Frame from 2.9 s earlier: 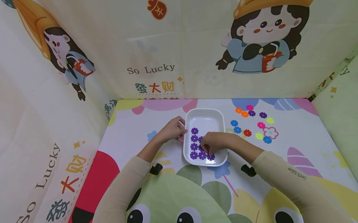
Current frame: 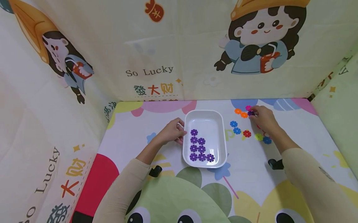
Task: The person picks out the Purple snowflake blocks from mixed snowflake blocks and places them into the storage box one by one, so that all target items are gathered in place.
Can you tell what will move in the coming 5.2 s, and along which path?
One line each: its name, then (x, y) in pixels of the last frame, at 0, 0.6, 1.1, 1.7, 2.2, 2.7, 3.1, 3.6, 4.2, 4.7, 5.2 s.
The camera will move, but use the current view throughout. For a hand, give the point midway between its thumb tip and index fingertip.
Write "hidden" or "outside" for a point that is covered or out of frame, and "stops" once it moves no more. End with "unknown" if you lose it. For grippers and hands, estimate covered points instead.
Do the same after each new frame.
purple snowflake block: (251, 113) (252, 114) (253, 115) (251, 116) (239, 122) (226, 126) (215, 133) (209, 142) (210, 148) stops
right hand: (252, 114) (252, 115) (255, 115) (253, 116) (240, 123) (228, 127) (215, 134) (208, 144) (207, 150) stops

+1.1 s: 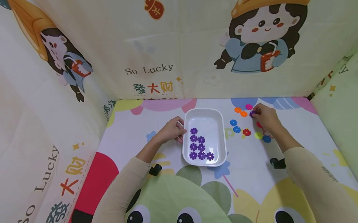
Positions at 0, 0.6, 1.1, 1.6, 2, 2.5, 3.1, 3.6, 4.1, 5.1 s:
purple snowflake block: (253, 114) (251, 115) (239, 121) (226, 125) (215, 131) (209, 141) (210, 147) stops
right hand: (254, 114) (253, 115) (240, 121) (228, 126) (215, 133) (208, 143) (207, 149) (206, 149) (206, 150) (208, 140)

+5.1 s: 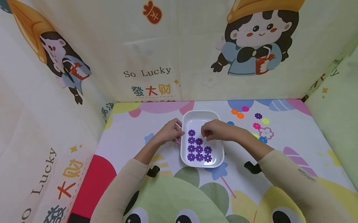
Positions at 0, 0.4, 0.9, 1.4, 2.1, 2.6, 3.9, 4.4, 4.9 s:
purple snowflake block: (258, 116) (258, 116) (258, 116) (258, 116) (258, 116) (259, 116) (249, 115) (234, 117) (216, 125)
right hand: (205, 141) (218, 128) (242, 120) (257, 115) (260, 116) (261, 117) (251, 115) (234, 117) (216, 125)

